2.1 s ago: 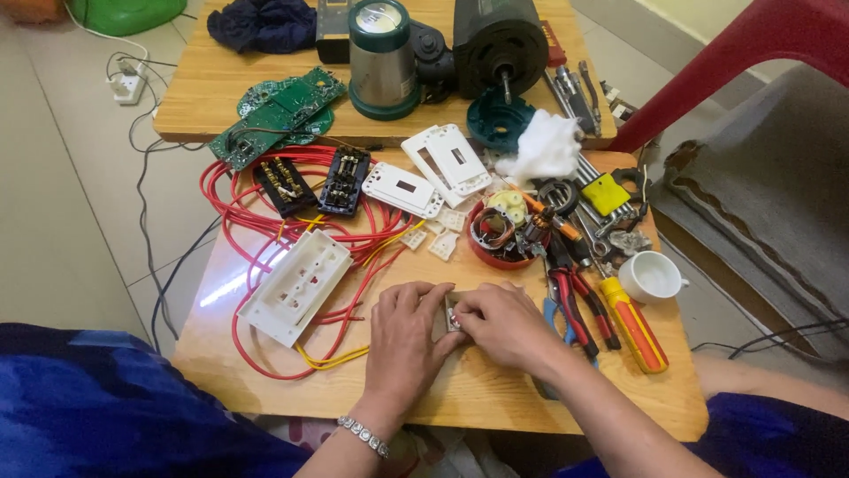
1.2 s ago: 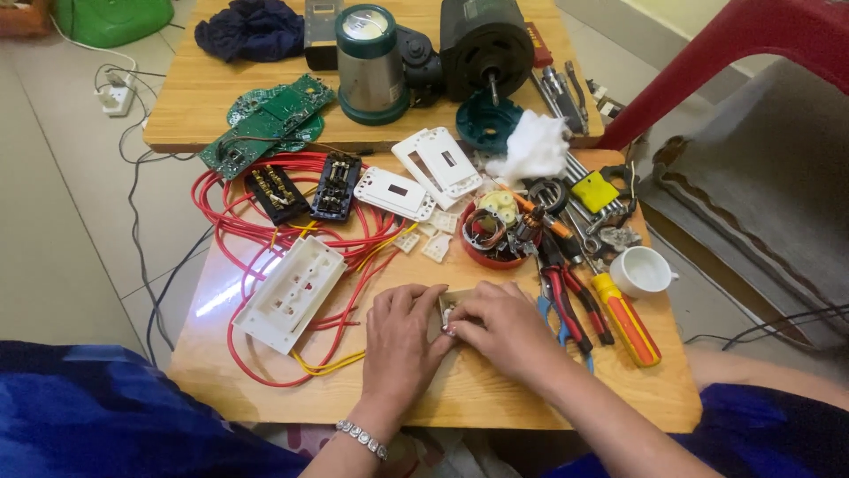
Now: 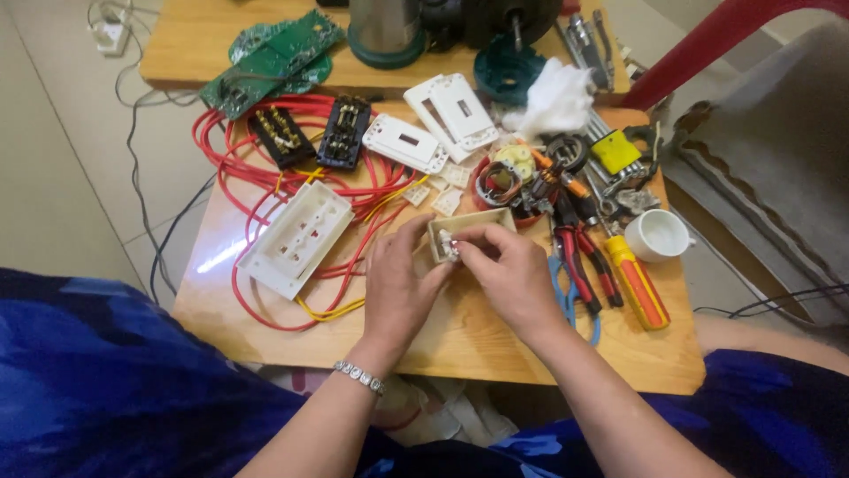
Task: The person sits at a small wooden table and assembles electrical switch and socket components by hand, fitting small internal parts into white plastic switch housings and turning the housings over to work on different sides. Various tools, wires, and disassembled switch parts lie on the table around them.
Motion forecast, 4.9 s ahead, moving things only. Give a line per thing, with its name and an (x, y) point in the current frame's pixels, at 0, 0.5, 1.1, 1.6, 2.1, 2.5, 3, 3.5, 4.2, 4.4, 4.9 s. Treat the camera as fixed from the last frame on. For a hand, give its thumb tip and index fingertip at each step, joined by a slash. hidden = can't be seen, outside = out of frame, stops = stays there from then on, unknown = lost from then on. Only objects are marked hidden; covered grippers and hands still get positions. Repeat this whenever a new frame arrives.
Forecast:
cream socket housing with brass contacts: (472, 232) (460, 245) (474, 250) (475, 249) (472, 253) (469, 252) (474, 251) (465, 255) (478, 252) (479, 252) (486, 255)
small white cotton wad: (448, 246) (438, 245) (486, 235) (477, 234) (463, 252) (462, 248) (485, 234) (458, 246) (462, 260) (456, 268) (495, 262)
left hand: (453, 272)/(429, 218) (454, 279)/(438, 227) (467, 280)/(441, 231) (468, 281)/(439, 232) (469, 285)/(442, 235) (465, 284)/(440, 237) (467, 285)/(439, 238) (460, 289)/(440, 239) (465, 285)/(443, 233) (455, 286)/(444, 231) (477, 290)/(444, 242)
right hand: (459, 252)/(455, 241) (447, 249)/(439, 239) (493, 234)/(495, 228) (480, 238)/(482, 231) (470, 254)/(467, 245) (465, 249)/(468, 248) (491, 237)/(495, 236) (462, 251)/(465, 251) (464, 267)/(471, 267) (456, 275)/(461, 271) (504, 264)/(507, 262)

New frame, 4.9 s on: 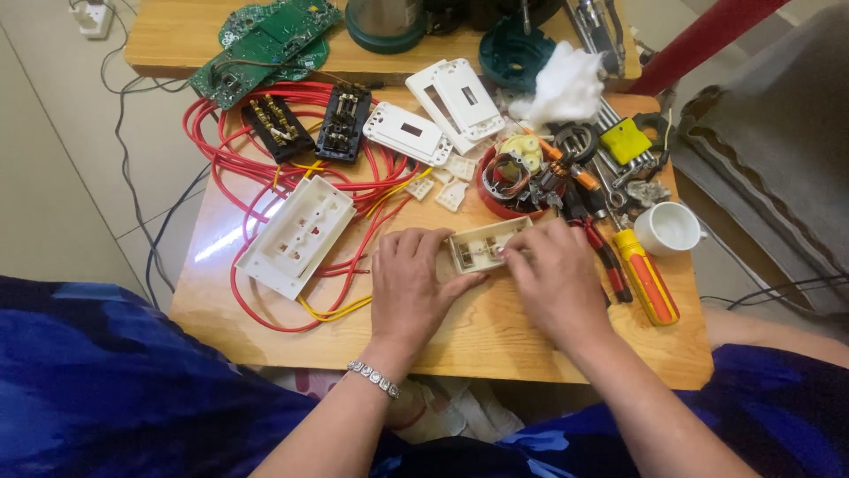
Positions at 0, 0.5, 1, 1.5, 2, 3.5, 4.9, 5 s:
cream socket housing with brass contacts: (492, 247) (491, 248) (494, 274) (498, 269) (493, 282) (485, 270) (479, 261) (480, 262)
small white cotton wad: (500, 254) (517, 238) (511, 238) (504, 246) (486, 265) (490, 250) hidden hidden
left hand: (483, 283)/(448, 234) (485, 283)/(454, 233) (512, 322)/(456, 272) (507, 320)/(463, 267) (510, 336)/(479, 234) (510, 327)/(465, 223) (505, 314)/(472, 218) (503, 314)/(473, 218)
right hand: (510, 256)/(513, 254) (527, 233)/(522, 223) (516, 244)/(517, 234) (506, 249)/(506, 242) (493, 267)/(489, 263) (499, 254)/(493, 246) (494, 248)/(497, 247) (494, 254)/(496, 252)

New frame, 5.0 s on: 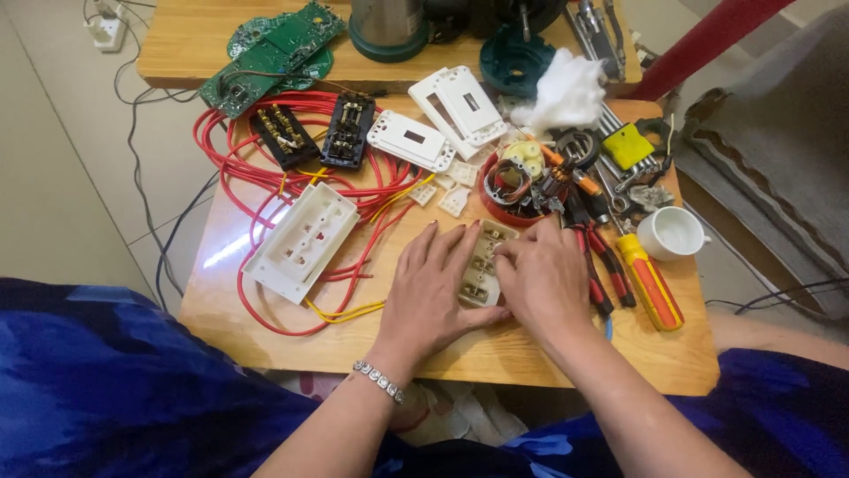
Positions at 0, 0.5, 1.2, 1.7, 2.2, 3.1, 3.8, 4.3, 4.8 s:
small white cotton wad: hidden (495, 246) (491, 238) (485, 228) (487, 227) (487, 230) (479, 258) (484, 245) (474, 242)
left hand: (509, 318)/(478, 223) (512, 318)/(477, 224) (509, 316)/(478, 224) (509, 318)/(478, 223) (508, 315)/(480, 226) (510, 317)/(478, 226) (509, 314)/(474, 227) (505, 314)/(473, 223) (476, 298)/(451, 228)
right hand: (500, 258)/(502, 256) (502, 251)/(500, 249) (495, 249)/(491, 240) (493, 238)/(495, 229) (489, 234)/(497, 230) (497, 235)/(499, 237) (485, 252)/(485, 253) (494, 247)/(492, 246) (479, 246)/(479, 238)

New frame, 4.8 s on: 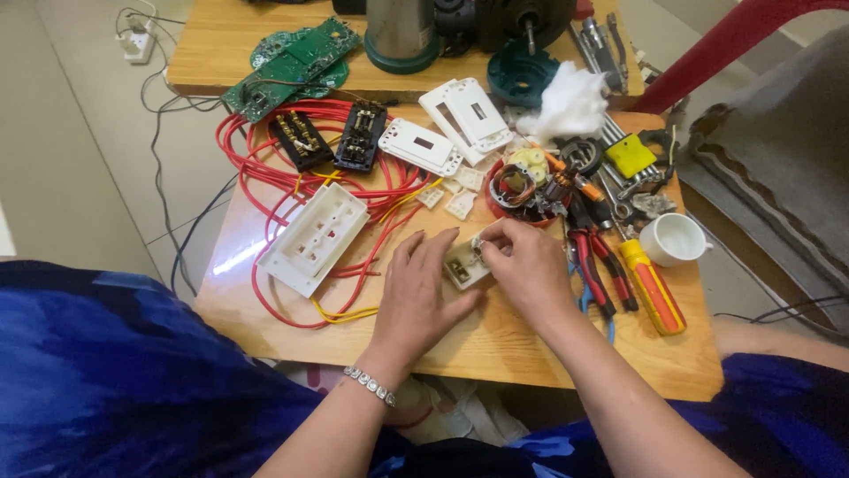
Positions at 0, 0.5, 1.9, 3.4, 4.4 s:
left hand: (479, 300)/(455, 231) (472, 295)/(452, 247) (472, 297)/(457, 248) (469, 297)/(441, 222) (471, 295)/(450, 237)
right hand: (482, 250)/(483, 242) (467, 255)/(470, 251) (479, 255)/(480, 258) (467, 257)/(467, 255) (465, 258)/(469, 258)

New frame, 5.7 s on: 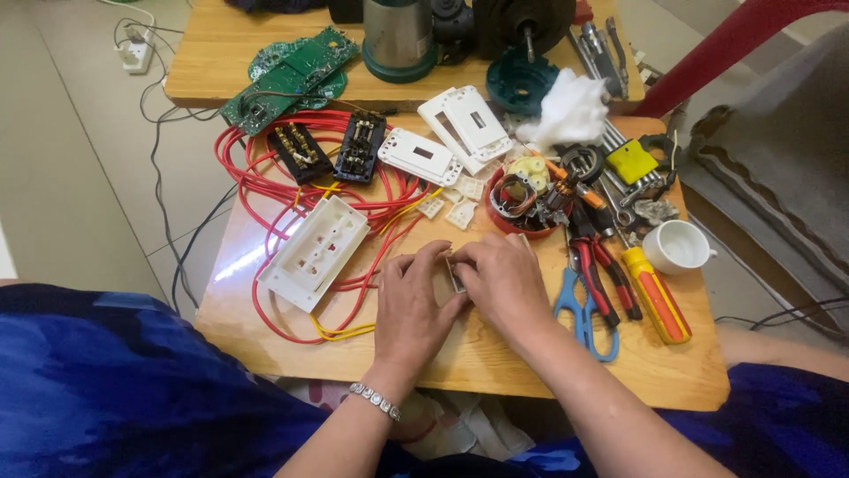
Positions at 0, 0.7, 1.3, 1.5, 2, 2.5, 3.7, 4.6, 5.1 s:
right hand: (458, 269)/(458, 265) (455, 267)/(463, 268) (458, 269)/(462, 267) (458, 268)/(458, 265) (466, 265)/(468, 268) (459, 266)/(465, 267) (459, 267)/(456, 263) (468, 280)/(475, 297) (464, 288)/(467, 290)

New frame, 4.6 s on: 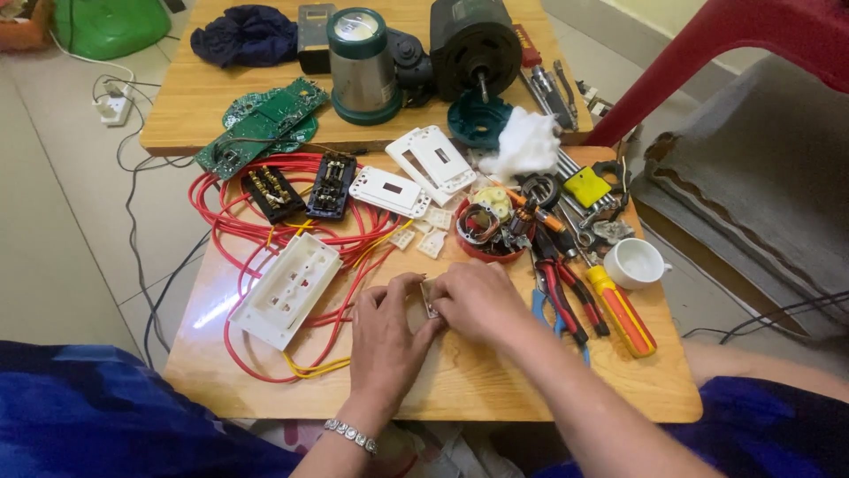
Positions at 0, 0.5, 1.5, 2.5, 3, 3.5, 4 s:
cream socket housing with brass contacts: (459, 291) (459, 290) (464, 294) (466, 295) (430, 271) (438, 274) (442, 275)
small white cotton wad: (432, 307) (433, 315) (430, 316) (430, 320) (484, 267) hidden hidden
left hand: (441, 323)/(418, 278) (434, 323)/(417, 277) (437, 326)/(423, 281) (432, 331)/(423, 283) (422, 307)/(402, 256) (434, 317)/(422, 261) (418, 296)/(423, 265)
right hand: (441, 305)/(449, 322) (437, 313)/(441, 316) (439, 315)/(445, 317) (436, 317)/(444, 320) (494, 277)/(490, 269) (469, 282)/(468, 276) (438, 306)/(439, 313)

